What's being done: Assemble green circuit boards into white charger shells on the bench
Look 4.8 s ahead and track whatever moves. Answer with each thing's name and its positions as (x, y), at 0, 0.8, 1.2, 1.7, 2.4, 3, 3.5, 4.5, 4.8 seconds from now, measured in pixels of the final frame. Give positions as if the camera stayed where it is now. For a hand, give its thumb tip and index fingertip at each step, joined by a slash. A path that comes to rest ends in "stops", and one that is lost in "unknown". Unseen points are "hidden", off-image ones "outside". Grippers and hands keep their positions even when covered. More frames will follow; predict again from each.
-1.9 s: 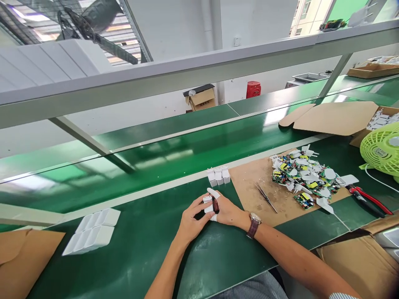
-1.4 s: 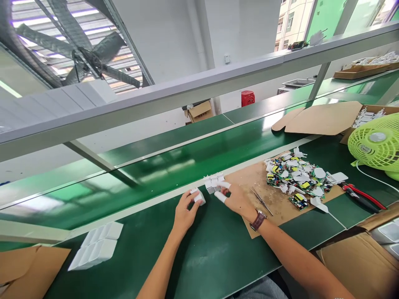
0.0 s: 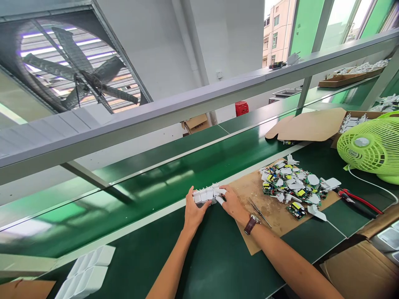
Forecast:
cluster of empty white shells: (86, 273) (86, 273) (86, 273) (93, 266) (118, 251) (134, 247) (124, 252) stops
white charger shell: hidden hidden hidden hidden hidden (124, 250) (180, 221) (191, 230) (191, 229)
green circuit board with white plug cap: hidden (245, 165) (245, 165) (245, 165) (245, 165) (245, 165) (245, 165) (234, 164) (227, 160)
left hand: (209, 200)/(193, 187) (199, 212)/(178, 196) (105, 254)/(70, 269) (109, 250)/(89, 256) (122, 241)/(105, 252) (135, 252)/(128, 247) (183, 226)/(181, 228) (198, 240)/(183, 212) (197, 241)/(185, 213)
right hand: (220, 198)/(214, 193) (220, 201)/(211, 194) (204, 224)/(194, 221) (206, 224)/(195, 220) (206, 224)/(196, 221) (209, 224)/(198, 227) (207, 223)/(200, 223) (238, 164)/(241, 162) (234, 162)/(232, 159)

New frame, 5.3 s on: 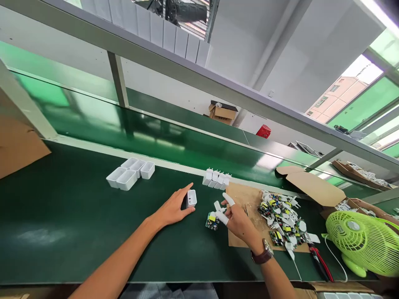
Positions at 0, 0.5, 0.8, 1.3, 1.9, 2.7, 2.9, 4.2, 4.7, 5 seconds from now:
white charger shell: (191, 198) (191, 198) (191, 198) (191, 194) (197, 196) (198, 197) stops
green circuit board with white plug cap: (213, 220) (209, 215) (207, 207) (214, 191) (228, 182) (229, 182) (230, 182) (236, 183) hidden hidden
left hand: (193, 207)/(192, 184) (192, 207)/(192, 184) (193, 209)/(194, 183) (193, 206)/(190, 182) (197, 202)/(199, 187) (196, 201)/(203, 188) (196, 201)/(203, 188) (199, 204)/(205, 191) (199, 202)/(200, 188) (197, 196)/(201, 195)
right hand: (221, 213)/(220, 194) (213, 226)/(208, 205) (216, 215)/(212, 197) (212, 206)/(210, 190) (214, 204)/(215, 189) (212, 205)/(210, 188) (212, 205)/(210, 188) (209, 208)/(209, 190) (212, 203)/(209, 193) (204, 206)/(203, 194)

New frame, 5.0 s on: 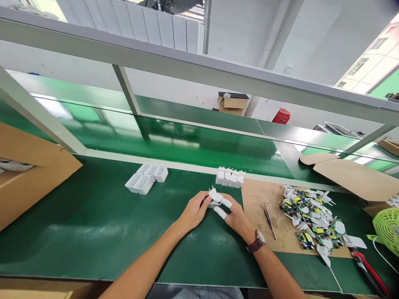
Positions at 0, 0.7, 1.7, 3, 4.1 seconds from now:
left hand: (209, 198)/(214, 196) (216, 211)/(204, 181) (209, 201)/(212, 190) (217, 213)/(207, 187) (215, 209)/(217, 203)
right hand: (218, 207)/(215, 195) (220, 207)/(212, 197) (215, 207)/(209, 199) (218, 198)/(211, 199) (211, 214)/(217, 189)

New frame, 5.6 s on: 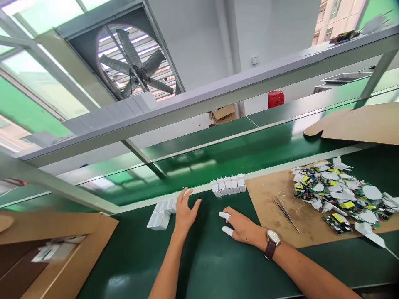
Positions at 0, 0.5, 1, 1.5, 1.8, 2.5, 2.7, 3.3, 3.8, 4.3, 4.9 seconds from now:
white charger shell: (174, 204) (199, 214) (210, 215) stops
green circuit board with white plug cap: hidden hidden hidden (312, 179) (315, 177) (312, 180) (263, 212) (225, 238) (226, 239) (227, 239) (223, 238)
left hand: (197, 199)/(192, 191) (199, 209)/(196, 214) (214, 222)/(212, 211) (213, 224)/(213, 215) (212, 223)/(213, 214) (211, 221)/(210, 211) (214, 222)/(210, 210) (214, 219)/(213, 209) (219, 227)/(216, 212) (221, 229)/(216, 208) (219, 226)/(211, 203)
right hand: (225, 229)/(217, 217) (224, 231)/(220, 221) (315, 190)/(308, 180) (318, 187)/(311, 178) (314, 182)/(312, 173) (303, 180)/(306, 163) (266, 223)/(258, 196) (240, 245)/(220, 228) (226, 237)/(220, 223) (226, 238)/(218, 216) (228, 240)/(218, 224)

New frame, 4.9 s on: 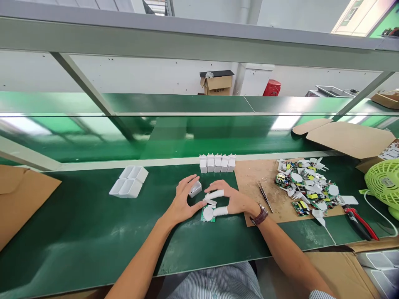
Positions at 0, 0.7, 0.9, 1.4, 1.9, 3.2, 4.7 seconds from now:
green circuit board with white plug cap: (208, 213) (213, 198) (216, 187) (218, 184) (218, 184) (208, 190) (207, 192)
left hand: (204, 201)/(200, 178) (194, 190)/(192, 177) (196, 191)/(192, 177) (199, 194)/(195, 178) (200, 196)/(197, 178) (198, 194)/(199, 179) (200, 196)/(202, 180)
right hand: (213, 215)/(206, 200) (212, 193)/(210, 195) (217, 190)/(216, 182) (226, 191)/(219, 183) (221, 190)/(218, 175) (214, 198)/(208, 183) (213, 198)/(207, 182)

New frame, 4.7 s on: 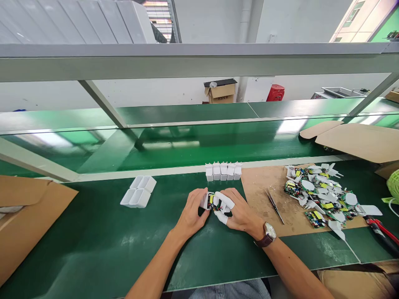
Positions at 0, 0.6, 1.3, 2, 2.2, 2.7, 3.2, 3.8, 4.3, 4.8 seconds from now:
left hand: (207, 206)/(208, 189) (208, 207)/(208, 190) (208, 206)/(207, 188) (208, 205)/(207, 189) (209, 206)/(208, 190) (208, 206)/(208, 189) (211, 208)/(208, 187) (203, 199)/(198, 180) (211, 210)/(191, 182) (205, 202)/(197, 182)
right hand: (220, 208)/(214, 191) (221, 208)/(215, 192) (221, 206)/(214, 192) (221, 208)/(214, 193) (221, 208)/(215, 194) (219, 208)/(215, 191) (219, 211)/(222, 188) (210, 209)/(202, 200) (214, 204)/(204, 199) (212, 206)/(205, 200)

